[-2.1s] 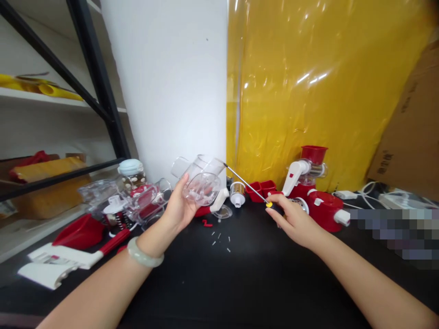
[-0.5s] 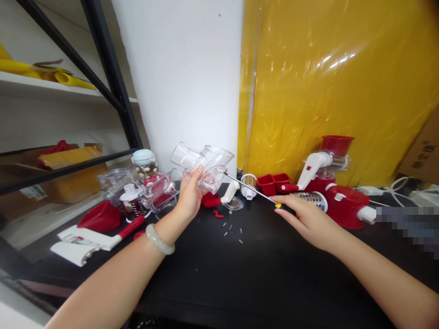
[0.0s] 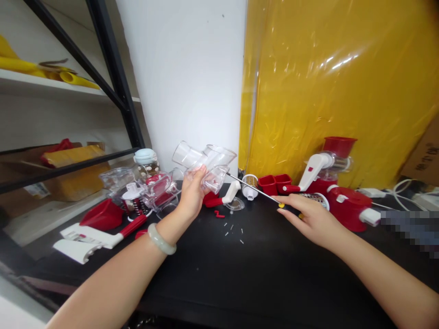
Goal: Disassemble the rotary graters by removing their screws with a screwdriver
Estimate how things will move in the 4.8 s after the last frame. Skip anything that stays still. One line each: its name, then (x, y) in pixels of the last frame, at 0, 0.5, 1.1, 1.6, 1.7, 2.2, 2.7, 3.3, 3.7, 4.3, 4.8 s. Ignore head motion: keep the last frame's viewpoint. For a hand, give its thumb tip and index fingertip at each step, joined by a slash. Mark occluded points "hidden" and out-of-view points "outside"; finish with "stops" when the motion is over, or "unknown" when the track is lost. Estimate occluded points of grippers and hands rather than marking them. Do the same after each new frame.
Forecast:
black and yellow screwdriver: (281, 205) (282, 204) (280, 203) (271, 212) (272, 212) (277, 208) (276, 209) (271, 211) (276, 211) (275, 212) (272, 214)
left hand: (207, 167)/(202, 171) (207, 167)/(201, 171) (205, 166)/(200, 170) (205, 169)/(195, 165) (205, 169)/(195, 165) (205, 170)/(195, 164) (205, 171)/(195, 164) (205, 172)/(195, 165) (208, 173)/(199, 166) stops
right hand: (282, 211)/(272, 201) (283, 210)/(273, 200) (279, 208)/(278, 201) (275, 217)/(273, 220) (273, 217)/(274, 218) (275, 213)/(276, 213) (273, 215)/(279, 211) (273, 216)/(270, 215) (273, 217)/(278, 212) (271, 216)/(275, 213) (272, 218)/(267, 213)

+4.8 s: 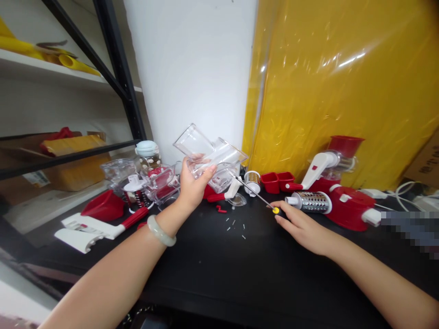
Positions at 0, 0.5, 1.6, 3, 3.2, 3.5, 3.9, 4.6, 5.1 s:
clear plastic grater housing: (210, 157) (211, 157) (211, 158) (211, 157) (211, 157) (207, 155) (204, 154) (229, 174) (223, 171)
black and yellow screwdriver: (275, 210) (278, 210) (276, 213) (277, 210) (277, 211) (278, 210) (282, 203) (288, 196) (293, 191)
left hand: (214, 167)/(203, 160) (215, 167)/(203, 160) (214, 167)/(203, 159) (215, 168)/(201, 158) (216, 169)/(201, 157) (210, 164)/(198, 156) (210, 164)/(197, 156) (240, 188)/(224, 171) (228, 174)/(217, 168)
right hand: (275, 215)/(269, 210) (274, 214)/(279, 212) (271, 217)/(274, 213) (274, 211)/(274, 219) (274, 211)/(273, 219) (274, 210)/(273, 218) (280, 205)/(278, 213) (277, 198)/(276, 178) (287, 193)/(280, 190)

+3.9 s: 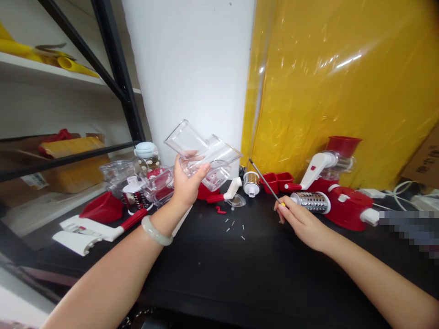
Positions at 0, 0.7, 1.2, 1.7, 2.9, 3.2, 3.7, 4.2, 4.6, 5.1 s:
clear plastic grater housing: (203, 155) (229, 175) (222, 172) (215, 167) (217, 167) (217, 166) (216, 166) (211, 160) (210, 158) (209, 157)
black and yellow screwdriver: (281, 204) (287, 197) (292, 192) (277, 213) (277, 215) (278, 214) (277, 214) (276, 214) stops
left hand: (209, 166)/(196, 157) (239, 189)/(224, 172) (227, 175)/(216, 169) (209, 161)/(212, 165) (209, 160)/(213, 168) (208, 160)/(213, 168) (210, 161)/(212, 166) (210, 163)/(202, 163) (210, 163)/(200, 160) (209, 164)/(200, 159)
right hand: (279, 205)/(277, 214) (276, 199)/(275, 179) (286, 194)/(279, 191) (269, 216)/(273, 221) (270, 217)/(271, 223) (270, 216)/(270, 221) (271, 216)/(270, 222) (269, 217)/(271, 219) (272, 214)/(268, 221) (267, 218)/(267, 214)

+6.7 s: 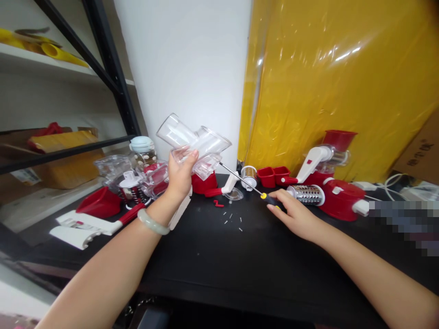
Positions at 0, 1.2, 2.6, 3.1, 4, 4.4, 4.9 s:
left hand: (194, 152)/(186, 150) (199, 155)/(189, 149) (195, 153)/(188, 150) (195, 153)/(187, 150) (195, 153)/(187, 151) (195, 153)/(188, 151) (200, 160)/(188, 150)

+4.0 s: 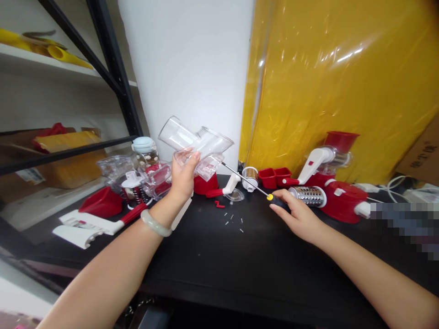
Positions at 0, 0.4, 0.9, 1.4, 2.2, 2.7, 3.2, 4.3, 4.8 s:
left hand: (196, 153)/(189, 152) (197, 154)/(190, 152) (202, 160)/(190, 151) (202, 163)/(189, 150) (198, 160)/(187, 148) (199, 162)/(185, 148) (198, 162)/(186, 148) (191, 156)/(181, 146) (192, 155)/(182, 147)

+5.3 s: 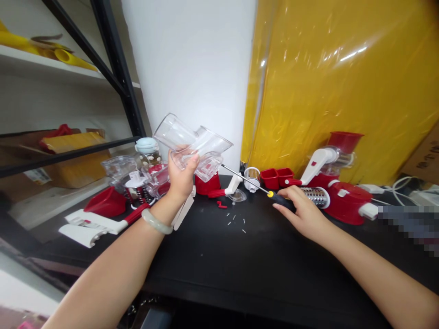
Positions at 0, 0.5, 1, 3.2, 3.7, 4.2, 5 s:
clear plastic grater housing: (195, 146) (199, 148) (202, 150) (212, 160) stops
black and yellow screwdriver: (270, 194) (269, 190) (288, 179) (294, 182) (294, 183) (296, 183) (287, 183)
right hand: (276, 203)/(276, 197) (279, 201)/(273, 192) (305, 188)/(300, 176) (340, 216)/(346, 200) (333, 211)/(383, 191) (337, 208)/(352, 192) (320, 209)/(332, 189)

